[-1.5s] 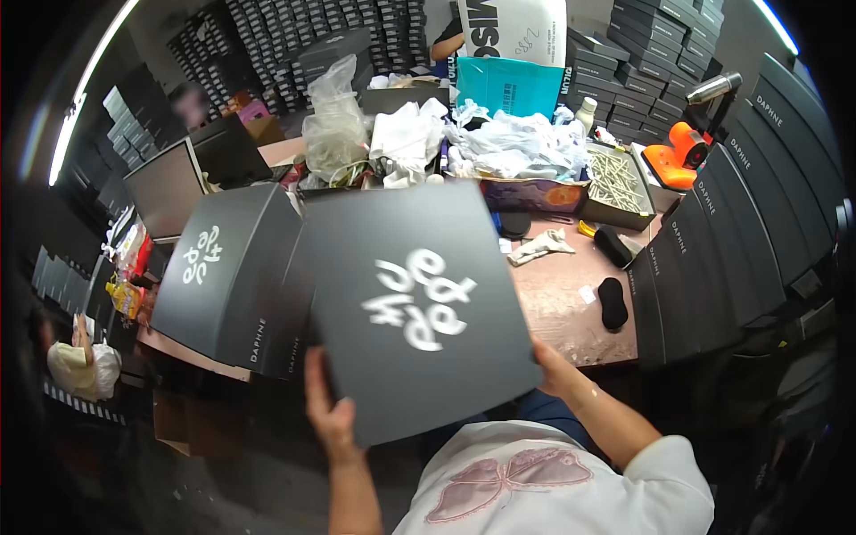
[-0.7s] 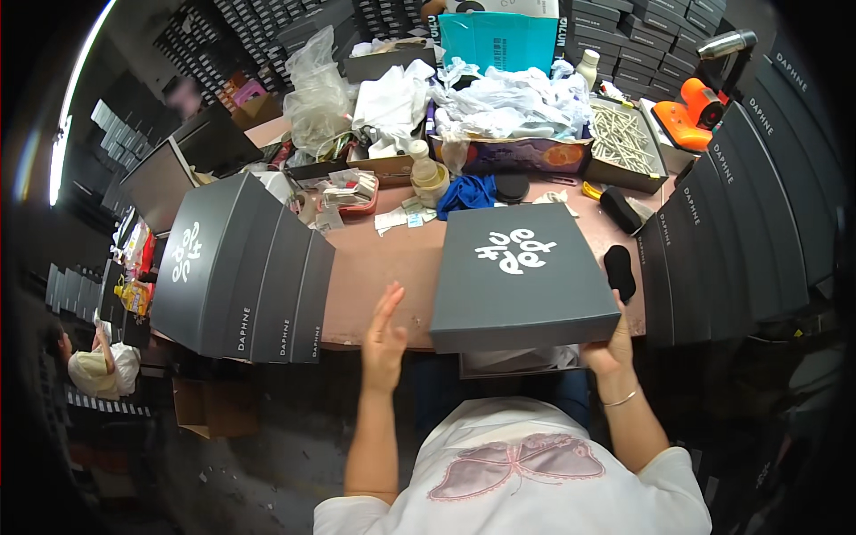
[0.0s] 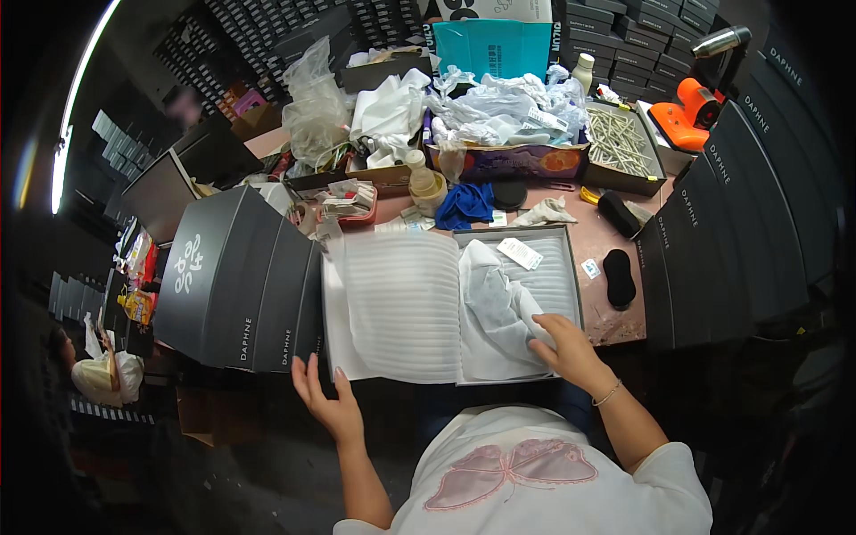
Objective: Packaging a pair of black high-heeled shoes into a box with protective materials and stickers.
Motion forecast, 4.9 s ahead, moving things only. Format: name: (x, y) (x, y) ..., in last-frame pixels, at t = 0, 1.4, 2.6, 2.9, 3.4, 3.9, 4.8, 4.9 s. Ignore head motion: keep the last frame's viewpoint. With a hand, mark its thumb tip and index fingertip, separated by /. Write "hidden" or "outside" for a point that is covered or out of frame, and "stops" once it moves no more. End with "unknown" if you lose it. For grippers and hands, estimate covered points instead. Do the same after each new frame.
dark grey shoebox lid: (350, 314) (359, 347) stops
shoebox base with white interior: (519, 305) (489, 315) (488, 303) stops
black high-heeled shoe: (498, 305) (480, 315) (465, 289) (463, 327) (490, 312) (512, 300) (485, 317) (417, 287)
white fabric shoe bag: (498, 308) (477, 315) (440, 302) (420, 346) (462, 320) (332, 279) (345, 292) (345, 292)
white shoe support stick: hidden hidden hidden (460, 333) hidden hidden (483, 380) (498, 334)
left hand: (334, 373)/(313, 357) (433, 325)/(420, 304) (372, 331)/(399, 308) (333, 338)/(359, 306) (376, 351)/(377, 333) (358, 303)/(355, 289) (473, 369)/(411, 273) (434, 340)/(350, 256)
right hand: (534, 343)/(538, 313) (520, 321)/(526, 283) (431, 427)/(412, 407) (527, 336)/(523, 289) (556, 376)/(531, 344) (559, 392)/(552, 340) (495, 391)/(488, 384) (528, 367)/(522, 364)

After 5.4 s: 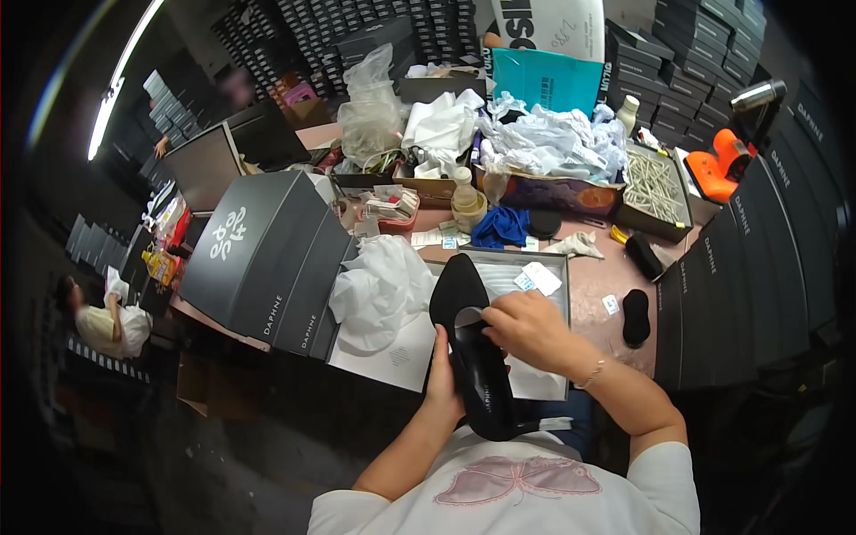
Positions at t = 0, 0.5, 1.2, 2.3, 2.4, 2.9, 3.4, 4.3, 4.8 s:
black high-heeled shoe: (472, 348) (459, 359) (465, 363) (434, 361) (453, 367) (419, 367) (451, 346) (451, 395) (441, 407)
crumpled tissue paper wad: hidden hidden hidden (497, 305) (473, 314) stops
white pointed toe insert: hidden hidden hidden (426, 332) (432, 337) (465, 363) (498, 310) stops
left hand: (436, 326)/(488, 328) (434, 353)/(468, 344) (445, 372)/(475, 353) (402, 353)/(446, 346) (422, 359)/(458, 352) (387, 360)/(427, 352) (446, 382)/(452, 355) (420, 347)/(423, 342) (397, 355)/(414, 356)
right hand: (491, 333)/(490, 317) (480, 361)/(487, 353) (472, 350)/(476, 341) (487, 344)/(487, 324) (464, 361)/(464, 354) (489, 394)/(494, 389) (474, 308)/(459, 294) (492, 453)/(470, 413) (426, 416)/(454, 420)

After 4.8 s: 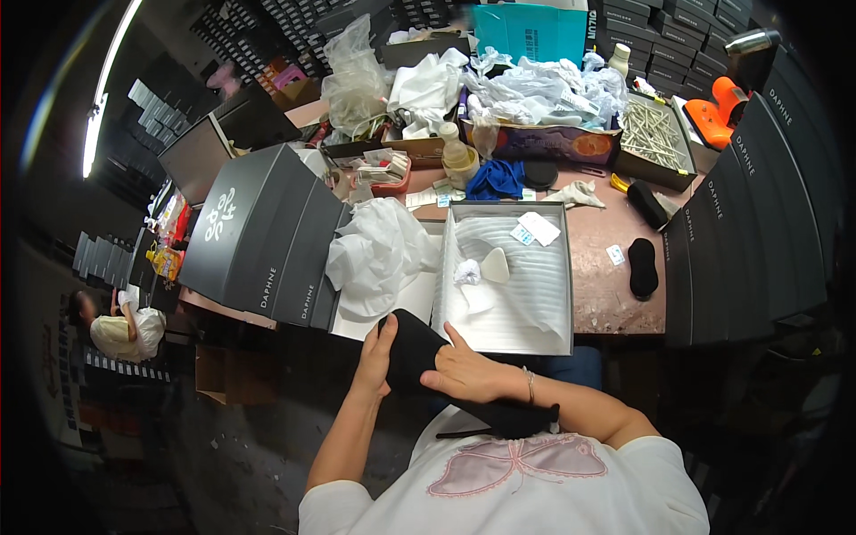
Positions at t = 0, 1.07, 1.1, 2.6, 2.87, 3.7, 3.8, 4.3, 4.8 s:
black high-heeled shoe: (439, 368) (451, 324) (452, 323) (430, 343) (426, 340) (427, 335) (430, 330) (420, 338) (439, 333)
crumpled tissue paper wad: (467, 273) (467, 273) (467, 273) (467, 273) (467, 273) (467, 273) (467, 273) (473, 265) (438, 319)
white pointed toe insert: (495, 266) (495, 266) (495, 266) (428, 348) (427, 341) (423, 319) hidden hidden hidden
translucent white shoe insert: hidden hidden hidden (466, 295) (466, 295) (451, 310) (432, 324) (412, 321) hidden
left hand: (390, 316)/(409, 317) (408, 329)/(450, 314) (406, 318)/(450, 305) (389, 336)/(430, 327) (385, 331)/(430, 318) (380, 324)/(441, 315) (396, 324)/(442, 313) (378, 335)/(439, 327) (402, 323)/(454, 314)
right hand: (423, 377)/(454, 381) (471, 319)/(479, 309) (466, 300)/(480, 288) (448, 366)/(444, 357) (434, 344)/(432, 335) (460, 323)/(457, 295) (454, 321)/(444, 299) (474, 281)/(466, 256) (442, 337)/(438, 318)

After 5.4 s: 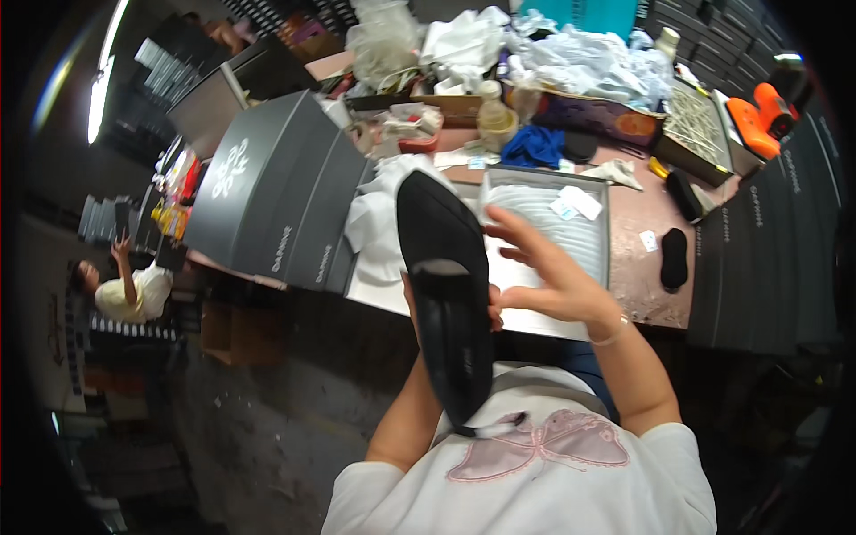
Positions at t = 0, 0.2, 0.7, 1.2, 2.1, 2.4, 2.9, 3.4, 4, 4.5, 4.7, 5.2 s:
black high-heeled shoe: (447, 288) (390, 279) (434, 266) (468, 257) (471, 250) (484, 237) (560, 258) (513, 271) (456, 262) (431, 304) (458, 337) (420, 234)
crumpled tissue paper wad: (439, 267) (438, 264) (437, 254) (471, 257) hidden hidden hidden hidden hidden hidden hidden (406, 220)
black shoe brush: (683, 195) (683, 195) (683, 195) (683, 195) (683, 195) (683, 195) (683, 195) (683, 195) (593, 228) (518, 315) (536, 349) (669, 202)
black oval sponge: (674, 258) (674, 258) (674, 258) (674, 258) (674, 258) (674, 258) (674, 258) (674, 258) (674, 258) (674, 258) (674, 258) (652, 216)
left hand: (409, 273)/(485, 263) (414, 264)/(470, 244) (392, 248)/(485, 271) (415, 257)/(482, 263) (387, 265)/(485, 260) (412, 288)/(462, 252) (481, 299)/(521, 290) (479, 266)/(519, 270) (448, 260)/(470, 252) (443, 259)/(474, 264) (461, 259)/(487, 278) (401, 267)/(421, 268)
right hand: (496, 305)/(492, 209) (524, 349)/(518, 305) (508, 384)/(503, 354) (466, 355)/(464, 344) (546, 371)/(542, 361) (517, 380)/(509, 340) (529, 306)/(524, 267) (647, 186)/(658, 168) (610, 249)/(596, 224) (532, 331)/(515, 311) (533, 348)/(514, 336) (651, 224)/(653, 211)

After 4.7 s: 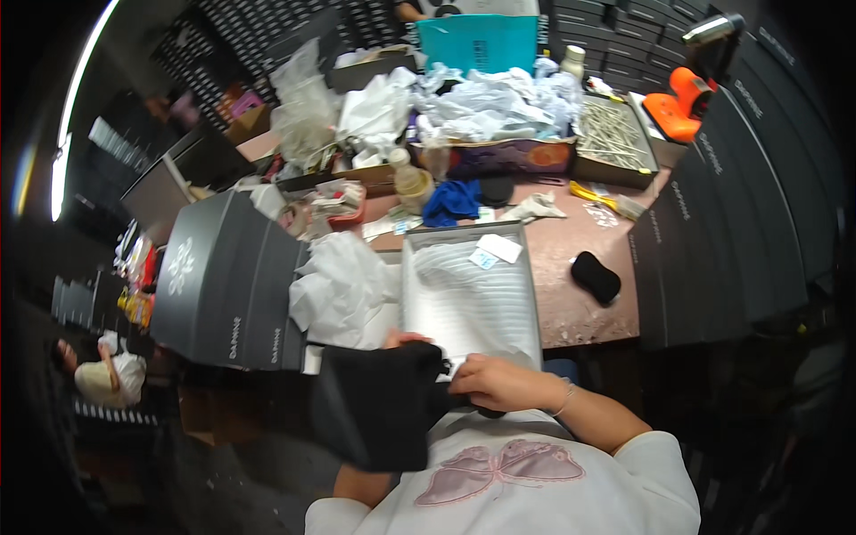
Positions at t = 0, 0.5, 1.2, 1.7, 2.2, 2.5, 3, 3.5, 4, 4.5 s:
ribbed white foam sheet: (476, 297) (476, 297) (460, 286) (479, 305) (509, 301) (562, 258) (581, 269) stops
black high-heeled shoe: (381, 401) (346, 312) (320, 316) stops
black high-heeled shoe: hidden hidden hidden hidden hidden hidden (482, 267) (406, 281) (425, 256) (349, 252)
white fabric shoe bag: hidden hidden hidden (443, 265) (443, 265) (460, 281) (479, 270) (401, 282) (431, 295) (398, 294)
black shoe brush: (461, 399) (590, 221) (578, 224) (578, 224) (578, 224) (578, 224) hidden hidden hidden hidden
black oval sponge: (595, 277) (578, 238) (572, 247) (572, 247) (572, 247) hidden hidden hidden hidden hidden
left hand: (393, 325)/(421, 338) (346, 339)/(364, 337) (389, 351)/(399, 342) (466, 311)/(464, 280) (497, 294)/(499, 245) (579, 282)/(581, 265) (453, 348)/(431, 319) (459, 352)/(449, 326) (423, 347)/(444, 326) (368, 343)/(400, 314)
right hand: (472, 394)/(452, 387) (581, 246)/(580, 232) (487, 258)/(482, 247) (499, 264)/(490, 250) (484, 210)/(483, 206) (460, 298)/(444, 268) (491, 254)/(474, 236) (482, 323)/(491, 292) (484, 372)/(491, 363) (512, 279)/(499, 264)

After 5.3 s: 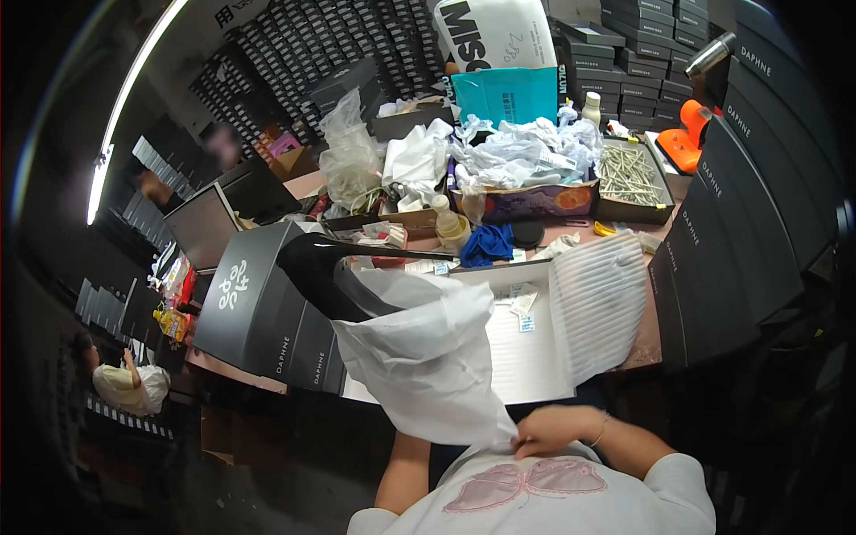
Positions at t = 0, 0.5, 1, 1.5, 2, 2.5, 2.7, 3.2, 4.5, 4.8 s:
black high-heeled shoe: (350, 294) (585, 282) (610, 261) (491, 321) (458, 316) (482, 352) (484, 363) (470, 369) (477, 344) (491, 392)
white fabric shoe bag: (425, 354) (458, 303) (391, 323) (491, 306) stops
white shoe support stick: hidden (592, 274) (627, 253) (503, 321) (509, 349) hidden hidden hidden hidden hidden
white pointed toe insert: hidden hidden hidden hidden hidden (474, 319) (474, 336) (510, 329) (536, 297) (536, 297)
left hand: (390, 368)/(408, 348) (370, 339)/(376, 323) (284, 355)/(287, 327) (456, 327)/(497, 301) (482, 360)/(466, 335) (435, 332)/(493, 325) (439, 346)/(494, 340) (426, 356)/(483, 353) (484, 382)/(481, 366) (482, 408)/(457, 354)
right hand: (519, 449)/(522, 434) (644, 282)/(634, 257) (677, 266)/(671, 259) (554, 363)/(563, 329) (520, 371)/(528, 371) (498, 330)/(488, 320) (494, 348)/(479, 338) (515, 350)/(520, 343) (514, 313)/(496, 293) (515, 392)/(488, 341)

